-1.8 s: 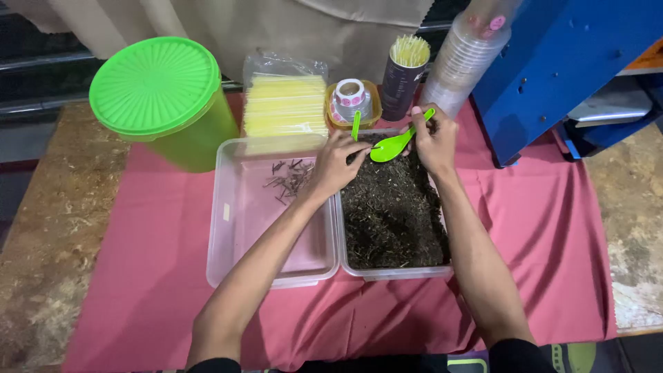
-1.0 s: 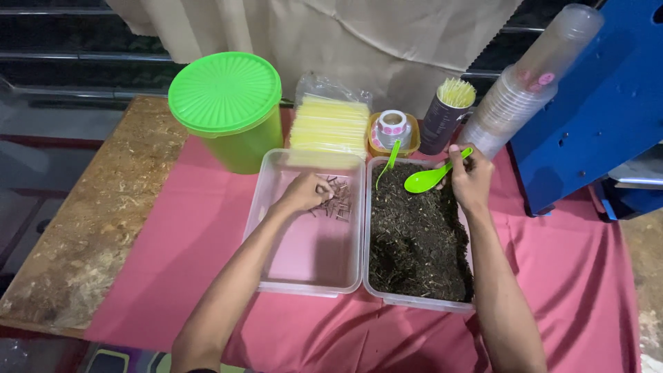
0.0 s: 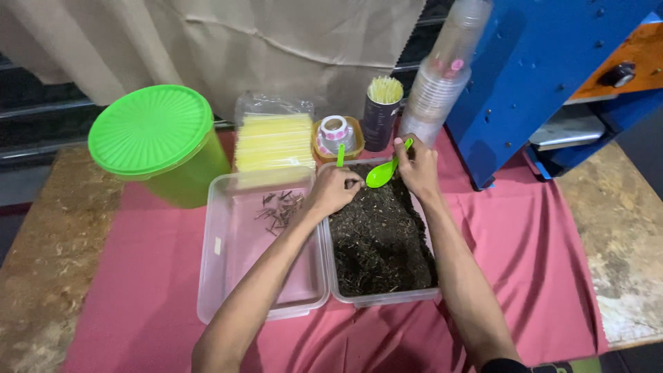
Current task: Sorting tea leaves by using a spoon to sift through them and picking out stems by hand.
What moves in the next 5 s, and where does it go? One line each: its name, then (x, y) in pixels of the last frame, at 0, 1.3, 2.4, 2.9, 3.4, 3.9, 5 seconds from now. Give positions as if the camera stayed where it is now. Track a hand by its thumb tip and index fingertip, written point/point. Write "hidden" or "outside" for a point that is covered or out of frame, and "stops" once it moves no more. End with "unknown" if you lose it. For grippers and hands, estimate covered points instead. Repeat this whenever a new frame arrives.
green plastic spoon: (386, 169) (390, 158) (390, 164) (396, 200) (386, 171) (384, 170) (387, 187)
left hand: (361, 184)/(363, 183) (353, 182)/(356, 178) (348, 179)/(353, 174) (351, 184)/(354, 180) (354, 182)/(359, 171) (353, 202)/(364, 183) (333, 181)/(341, 176)
right hand: (399, 141)/(397, 146) (376, 155)/(375, 152) (386, 144)/(384, 139) (374, 166)/(379, 164) (386, 145)/(378, 146) (387, 143)/(380, 144) (384, 148)/(381, 148)

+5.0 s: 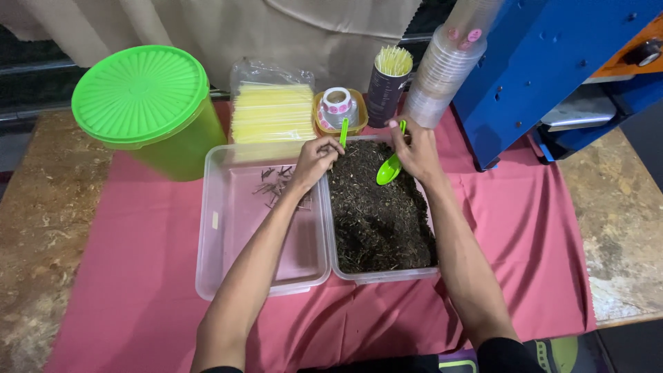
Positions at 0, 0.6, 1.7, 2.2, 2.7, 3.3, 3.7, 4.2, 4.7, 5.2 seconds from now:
green plastic spoon: (393, 164) (406, 147) (389, 146) (372, 142) (372, 143) (372, 146) (372, 144) (375, 143) (406, 160) (361, 131)
left hand: (336, 156)/(344, 152) (346, 165)/(354, 158) (352, 163)/(359, 155) (348, 151)/(351, 138) (350, 153)/(352, 148) (352, 152)/(351, 153) (351, 155)/(351, 153) (348, 150)/(349, 147) (344, 149)/(344, 149) (321, 137)/(325, 136)
right hand: (391, 123)/(388, 123) (408, 119)/(406, 118) (397, 117)/(389, 116) (374, 130)/(370, 129) (377, 129)/(373, 126) (377, 129)/(372, 127) (377, 129)/(371, 127) (378, 128)/(374, 125) (400, 127)/(404, 125) (370, 133)/(366, 133)

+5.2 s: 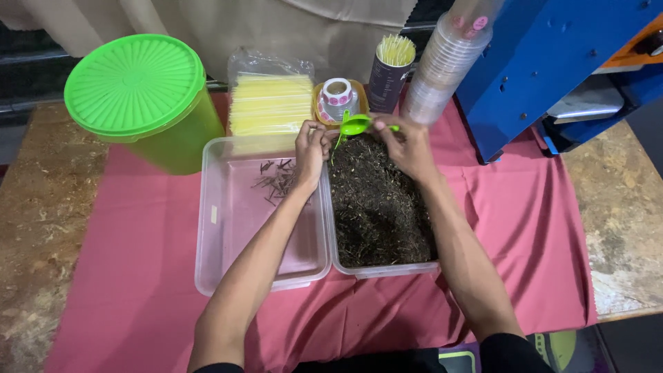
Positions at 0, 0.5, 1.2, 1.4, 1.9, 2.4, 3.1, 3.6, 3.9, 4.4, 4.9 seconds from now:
green plastic spoon: (363, 123) (380, 127) (363, 127) (370, 135) (378, 139) (366, 225) (371, 192) (376, 180) (357, 168) (381, 135) (400, 140)
left hand: (321, 130)/(326, 128) (323, 130)/(325, 129) (330, 131)/(332, 128) (331, 131)/(332, 129) (332, 132)/(333, 129) (332, 134)/(335, 131) (335, 133)/(337, 131) (335, 133)/(337, 131) (335, 132)/(337, 130) (335, 131)/(337, 130) (339, 136)/(341, 132)
right hand: (372, 126)/(368, 126) (397, 118)/(388, 130) (380, 128)/(371, 131) (382, 130)/(375, 134) (397, 121)/(386, 126) (362, 216)/(350, 224) (366, 185)/(355, 184) (375, 163)/(363, 155) (358, 158)/(351, 154) (384, 126)/(386, 120) (410, 110)/(409, 110)

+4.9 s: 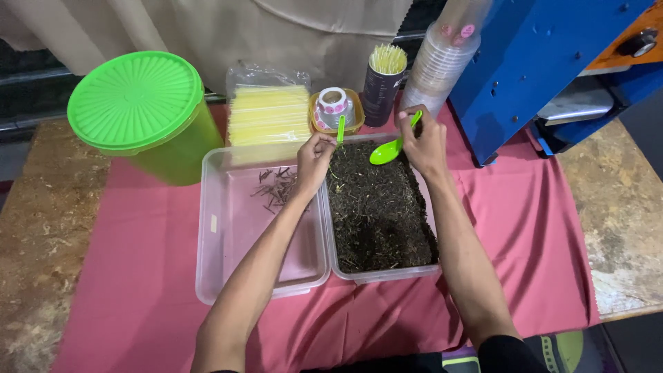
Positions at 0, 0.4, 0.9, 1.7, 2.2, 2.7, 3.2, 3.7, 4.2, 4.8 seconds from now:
green plastic spoon: (394, 145) (393, 159) (404, 162) (380, 159) (360, 166) (349, 177) (358, 179) (375, 146) stops
left hand: (334, 144)/(336, 140) (335, 143)/(337, 140) (335, 144)/(337, 139) (336, 145)/(338, 141) (336, 144)/(337, 142) (335, 144)/(337, 142) (335, 144)/(337, 140) (340, 149)/(341, 143) (349, 157)/(352, 150) (353, 168)/(355, 150)
right hand: (402, 116)/(402, 116) (397, 128)/(391, 124) (409, 123)/(410, 123) (378, 130)/(383, 129) (354, 155)/(364, 155) (350, 172)/(352, 175) (355, 164)/(360, 174) (383, 127)/(385, 137) (378, 130)/(380, 141) (378, 131)/(380, 140)

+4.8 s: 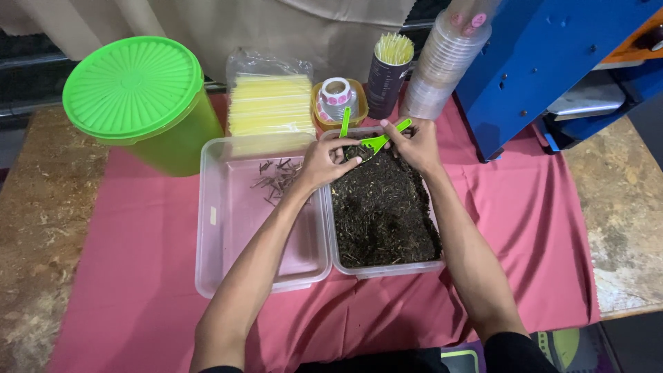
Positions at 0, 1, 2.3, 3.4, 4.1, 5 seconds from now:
left hand: (356, 162)/(359, 143) (351, 158)/(358, 145) (360, 161)/(361, 162) (356, 157)/(360, 159) (356, 152)/(356, 152) (356, 153)/(357, 155)

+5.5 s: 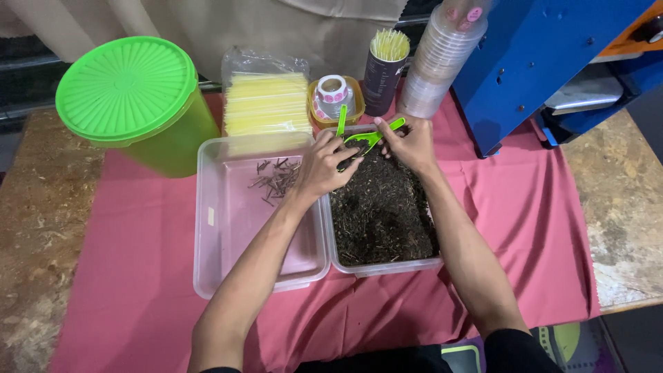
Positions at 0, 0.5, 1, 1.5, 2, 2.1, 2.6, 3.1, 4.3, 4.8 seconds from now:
left hand: (357, 158)/(356, 153) (356, 157)/(353, 153) (355, 154)/(353, 153) (355, 156)/(354, 153) (350, 146)/(352, 145) stops
right hand: (378, 122)/(379, 132) (374, 124)/(376, 134) (377, 123)/(379, 132) (378, 121)/(381, 130) (371, 131)/(373, 128) (371, 132)/(371, 130) (379, 118)/(385, 123) (382, 118)/(384, 126) (380, 117)/(385, 127) (391, 113)/(391, 124)

